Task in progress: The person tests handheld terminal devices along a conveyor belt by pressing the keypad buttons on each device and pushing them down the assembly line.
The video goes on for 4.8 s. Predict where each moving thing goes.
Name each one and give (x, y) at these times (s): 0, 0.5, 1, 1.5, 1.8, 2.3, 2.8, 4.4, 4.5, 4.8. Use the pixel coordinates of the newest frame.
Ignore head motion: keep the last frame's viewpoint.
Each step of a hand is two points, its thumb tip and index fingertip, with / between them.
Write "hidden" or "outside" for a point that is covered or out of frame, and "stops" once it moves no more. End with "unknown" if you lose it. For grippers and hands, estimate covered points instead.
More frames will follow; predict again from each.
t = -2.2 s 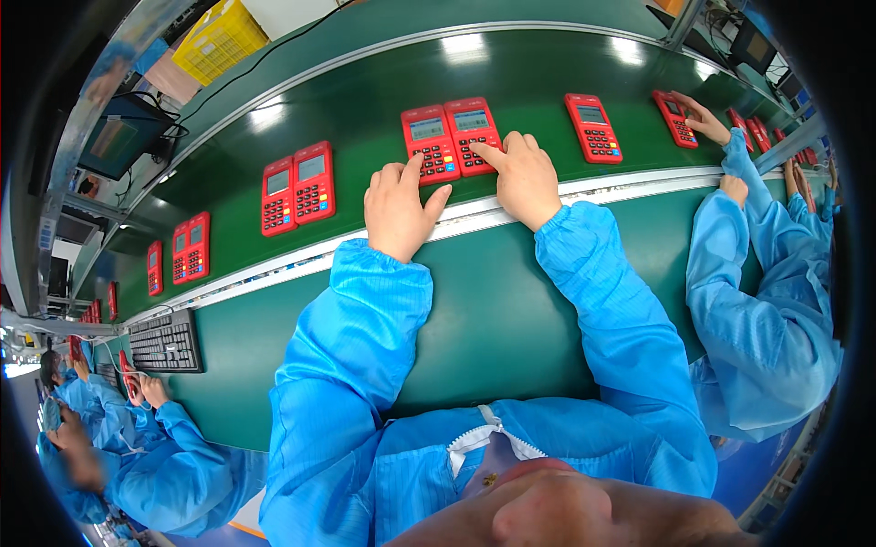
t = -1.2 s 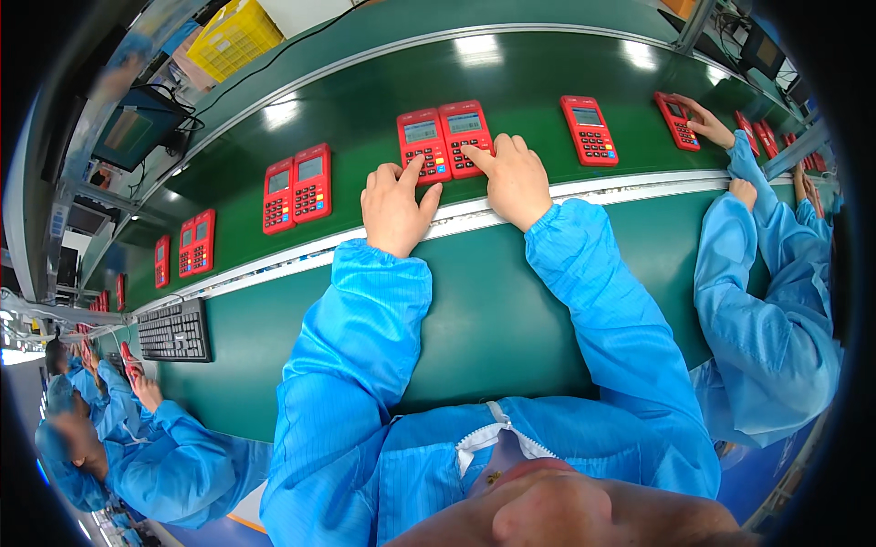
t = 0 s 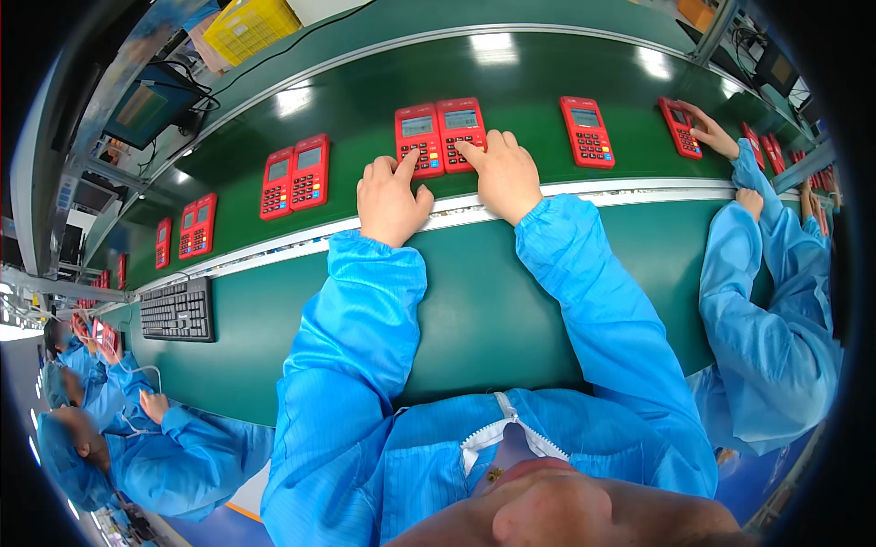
red handheld payment terminal: (680, 127) (680, 127) (680, 127) (644, 123) (624, 114) (551, 111) (543, 123) (512, 123) stops
left hand: (420, 187)/(413, 154) (429, 197)/(422, 164) (408, 237)/(399, 208) (447, 265)/(453, 234) (466, 237)/(472, 208) (526, 163)/(498, 111) (516, 175)/(505, 127) (483, 172)/(482, 140) stops
right hand: (484, 166)/(463, 145) (497, 174)/(476, 160) (474, 215)/(451, 204) (635, 138)/(666, 125) (615, 133)/(640, 116) (560, 150)/(569, 119) (576, 154)/(562, 125) (547, 159)/(531, 138) (545, 155)/(529, 136) (551, 148)/(536, 135)

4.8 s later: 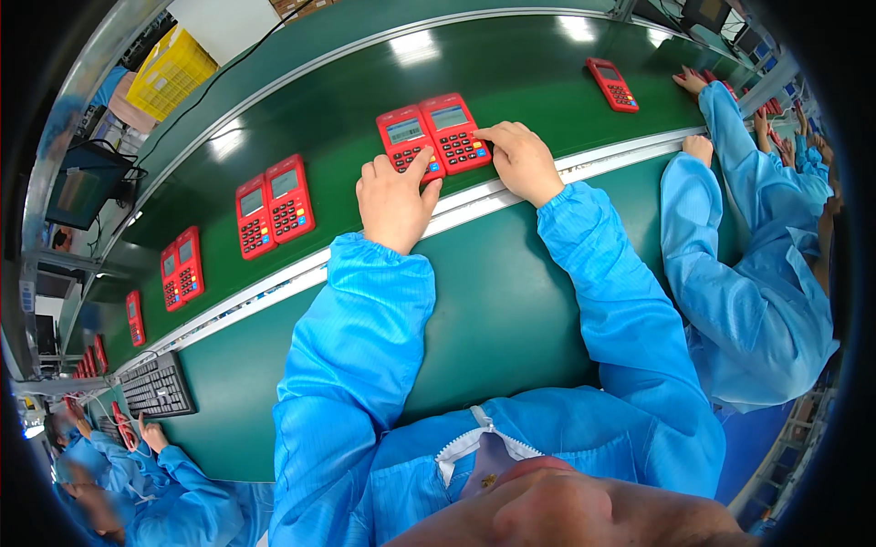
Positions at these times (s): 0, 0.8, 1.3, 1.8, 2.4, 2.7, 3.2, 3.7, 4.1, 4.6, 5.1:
left hand: (433, 184)/(427, 151) (424, 188)/(422, 153) (415, 192)/(411, 155) unknown
right hand: (496, 146)/(478, 135) (490, 152)/(473, 139) (484, 158)/(465, 140) (478, 161)/(456, 145) (465, 164)/(446, 148) (458, 167)/(440, 149) (451, 169)/(433, 151) (458, 171)/(434, 151) (460, 191)/(432, 171) (442, 196)/(416, 177) (426, 186)/(399, 169)

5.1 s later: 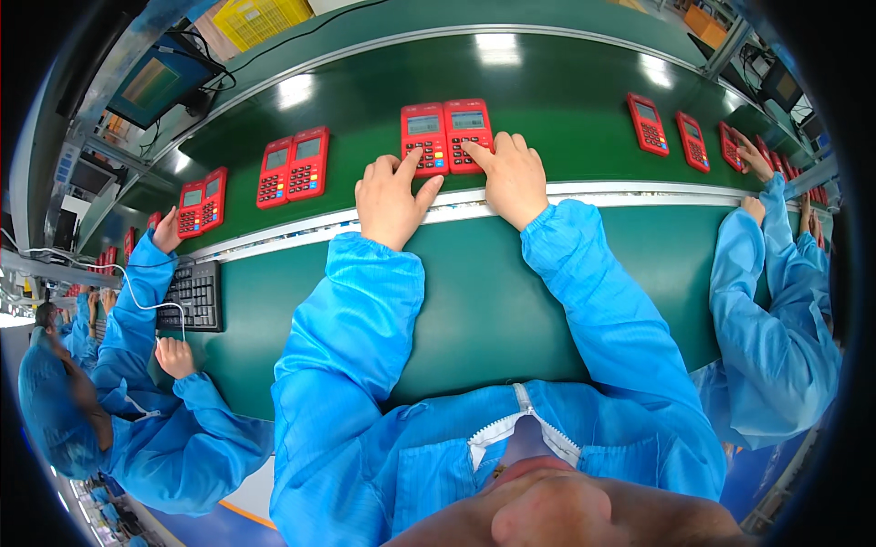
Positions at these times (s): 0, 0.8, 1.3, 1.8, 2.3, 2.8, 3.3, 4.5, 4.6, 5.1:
red handheld payment terminal: (693, 142) (693, 142) (693, 142) (693, 142) (693, 142) (693, 142) (693, 142) (572, 128) (569, 128) (560, 126)
left hand: (435, 181)/(416, 151) (423, 183)/(403, 155) (421, 187)/(400, 160) (415, 200)/(404, 168) (395, 190)/(387, 165) (465, 282)/(445, 275) (507, 268)/(481, 247) (547, 167)/(520, 116) (545, 167)/(520, 117) (539, 163)/(515, 112)
right hand: (489, 167)/(469, 146) (473, 169)/(454, 148) (473, 175)/(451, 155) (484, 179)/(460, 158) (462, 178)/(440, 161) (524, 254)/(498, 240) (540, 197)/(528, 182) (596, 151)/(590, 118) (594, 150)/(587, 117) (594, 153)/(583, 124)

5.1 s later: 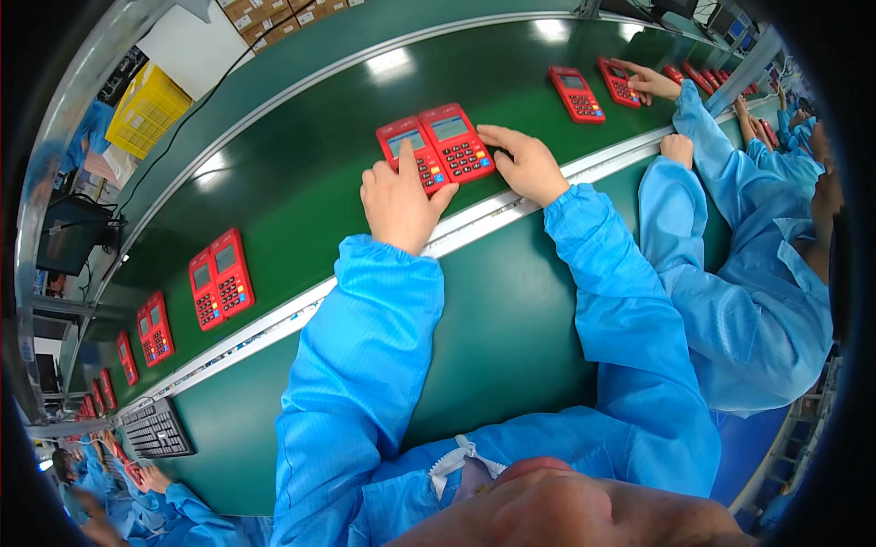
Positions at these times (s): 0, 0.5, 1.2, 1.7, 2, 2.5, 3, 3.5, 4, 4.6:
red handheld payment terminal: (456, 142) (405, 163) stops
left hand: (446, 189)/(404, 145) (428, 225)/(397, 174) (418, 203)/(388, 170) (392, 194)/(357, 165) (383, 214)/(345, 184) (370, 223)/(330, 191) (392, 223)/(377, 187) (395, 230)/(371, 191) (395, 259)/(381, 221) (394, 242)/(369, 209)
right hand: (502, 155)/(482, 129) (503, 161)/(475, 146) (503, 168)/(476, 152) (473, 165)/(441, 153) (459, 187)/(428, 175) (436, 177)/(416, 168) (447, 176)/(424, 167) (458, 183)/(430, 174) (462, 203)/(436, 188) (449, 200)/(421, 185)

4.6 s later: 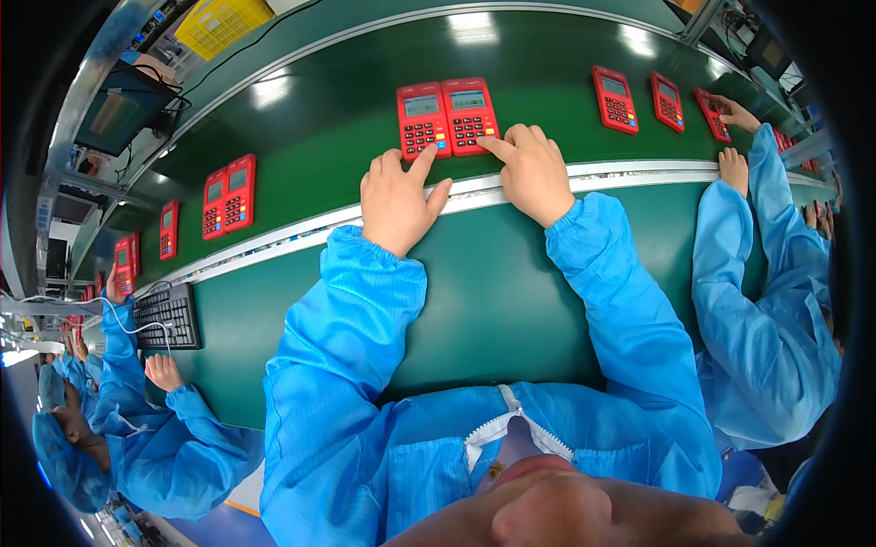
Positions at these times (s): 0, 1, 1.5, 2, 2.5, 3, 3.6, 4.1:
red handheld payment terminal: (667, 101) (667, 101) (667, 101) (667, 101) (667, 101) (667, 101) (667, 101) (626, 103)
left hand: (446, 185)/(429, 148) (405, 175)/(387, 148) (392, 178)/(376, 151) (394, 184)/(375, 156) (373, 196)/(357, 166) (382, 194)/(374, 168) (464, 261)/(444, 261) (484, 240)/(460, 246)
right hand: (508, 161)/(485, 139) (459, 157)/(437, 137) (452, 162)/(425, 138) (447, 170)/(427, 148) (444, 180)/(416, 156) (455, 176)/(428, 161) (533, 218)/(514, 204) (587, 112)/(628, 102)

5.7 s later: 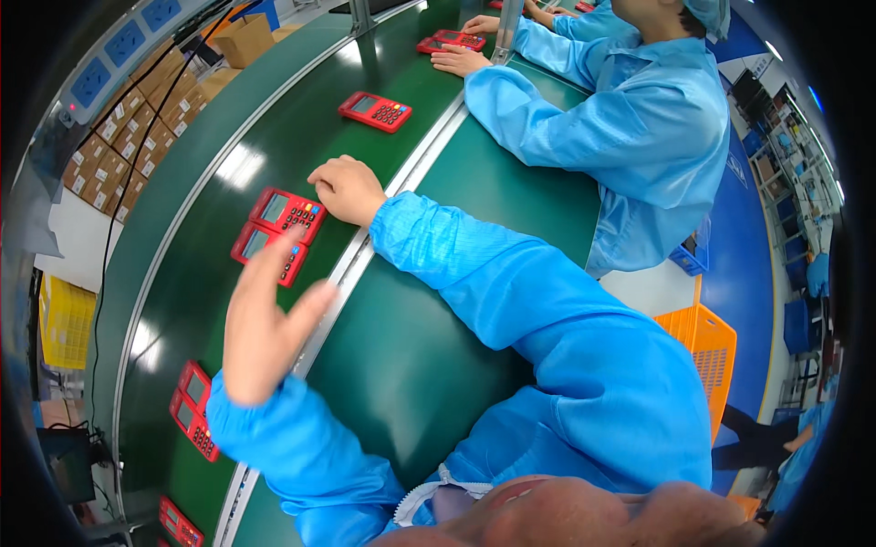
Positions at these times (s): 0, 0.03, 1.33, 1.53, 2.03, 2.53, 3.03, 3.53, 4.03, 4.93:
left hand: (323, 306)/(290, 253) (349, 335)/(321, 256) outside outside outside outside outside outside (267, 400)/(248, 383) (228, 393)/(193, 373)
right hand: (311, 191)/(306, 184) (317, 184)/(310, 180) (279, 224)/(273, 225) (277, 234)/(265, 233) (271, 240)/(248, 240) (267, 254)/(246, 255) (261, 257)/(241, 261) (253, 270)/(234, 275) (240, 274)/(233, 278) (233, 326)/(209, 327)

